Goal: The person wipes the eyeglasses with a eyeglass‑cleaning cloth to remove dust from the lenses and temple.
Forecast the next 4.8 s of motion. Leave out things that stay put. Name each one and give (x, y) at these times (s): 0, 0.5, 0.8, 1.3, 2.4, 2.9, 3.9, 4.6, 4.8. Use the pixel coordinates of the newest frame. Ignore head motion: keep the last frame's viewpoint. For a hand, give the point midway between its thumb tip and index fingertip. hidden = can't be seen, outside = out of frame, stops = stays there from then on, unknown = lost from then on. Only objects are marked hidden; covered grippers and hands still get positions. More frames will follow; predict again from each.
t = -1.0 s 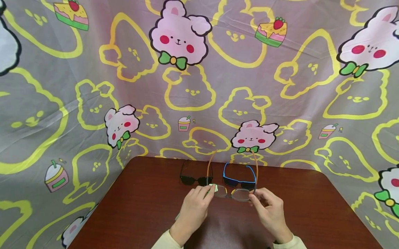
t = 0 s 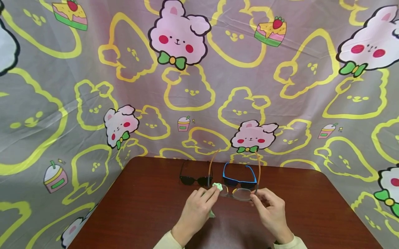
light green cleaning cloth: (216, 189) (214, 188) (217, 190) (219, 192) (216, 191) (219, 194) (225, 220) (230, 196) (231, 195)
left hand: (214, 195) (214, 195) (216, 198) (219, 201) (217, 199) (222, 202) (230, 203) stops

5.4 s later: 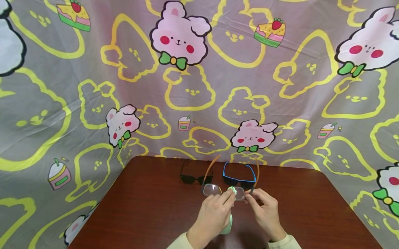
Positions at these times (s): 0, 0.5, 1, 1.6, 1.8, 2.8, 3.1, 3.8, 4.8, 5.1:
clear eyeglasses with orange temples: (224, 190) (225, 191) (225, 193) (224, 193) (223, 193) (223, 194) (224, 194) (227, 195) (230, 203) (232, 205)
light green cleaning cloth: (228, 220) (230, 222) (229, 228) (229, 231) (229, 231) (237, 194) (237, 194) (235, 203) (229, 195) (229, 195)
left hand: (233, 201) (235, 203) (237, 206) (240, 206) (240, 206) (239, 204) (237, 202) (234, 205) (228, 195) (227, 195)

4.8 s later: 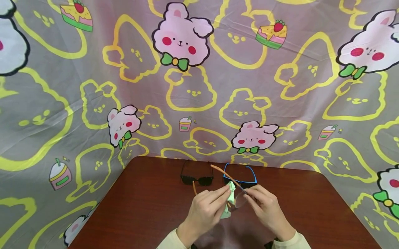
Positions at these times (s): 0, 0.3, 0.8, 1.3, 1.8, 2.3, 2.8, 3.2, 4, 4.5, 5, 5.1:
clear eyeglasses with orange temples: (231, 204) (234, 206) (238, 212) (240, 214) (241, 216) (241, 218) (241, 219) (241, 219) (241, 221) stops
light green cleaning cloth: (230, 196) (231, 197) (230, 193) (230, 194) (233, 199) (232, 202) (233, 203) (232, 204) (229, 204) (226, 202) (224, 201) (223, 201)
right hand: (243, 195) (242, 196) (238, 199) (236, 202) (235, 204) (234, 206) (235, 206) (234, 206) (235, 207) (237, 208) stops

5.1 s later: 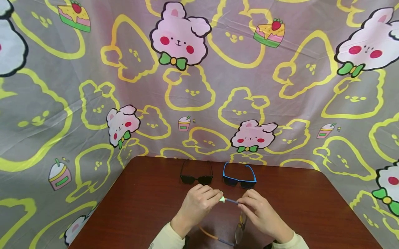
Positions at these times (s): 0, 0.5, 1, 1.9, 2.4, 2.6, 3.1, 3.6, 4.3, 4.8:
clear eyeglasses with orange temples: (242, 221) (243, 221) (243, 222) (245, 222) (248, 222) (248, 222) (253, 221) (262, 214) (279, 199) (289, 193)
light green cleaning cloth: (222, 199) (218, 197) (204, 209) (200, 210) (199, 203) (200, 200) (194, 200) stops
left hand: (222, 196) (218, 193) (215, 192) (209, 190) (205, 190) (204, 189) (200, 188) (197, 188) stops
right hand: (237, 206) (239, 206) (239, 206) (242, 205) (245, 206) (246, 206) (252, 204) (268, 194) (294, 183) (305, 181)

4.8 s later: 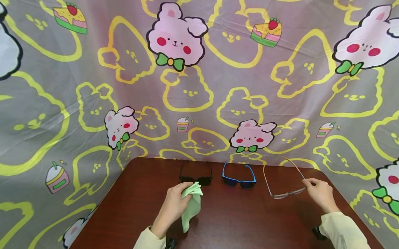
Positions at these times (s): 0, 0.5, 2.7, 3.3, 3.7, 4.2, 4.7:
clear eyeglasses with orange temples: (289, 193) (295, 190) (300, 188) stops
right hand: (305, 181) (311, 184) (319, 182) (281, 174) (264, 183) (257, 183) (254, 183)

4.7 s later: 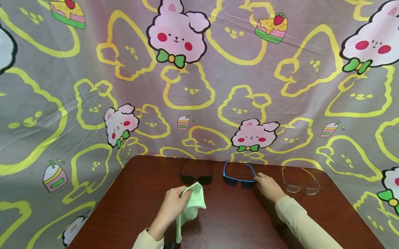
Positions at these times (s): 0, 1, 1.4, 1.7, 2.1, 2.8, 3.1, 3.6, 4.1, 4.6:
light green cleaning cloth: (191, 203) (192, 203) (193, 204) (193, 203) (193, 200) (197, 193) (202, 194) (206, 194) (210, 192) (214, 189)
blue sunglasses: (239, 181) (236, 182) (234, 183) (234, 181) (235, 182) (234, 189) stops
left hand: (190, 195) (191, 194) (192, 195) (194, 192) (193, 190) (197, 184) (203, 183) (208, 184) (208, 187) (212, 190)
right hand: (256, 183) (252, 183) (250, 183) (251, 183) (254, 187) (254, 195) stops

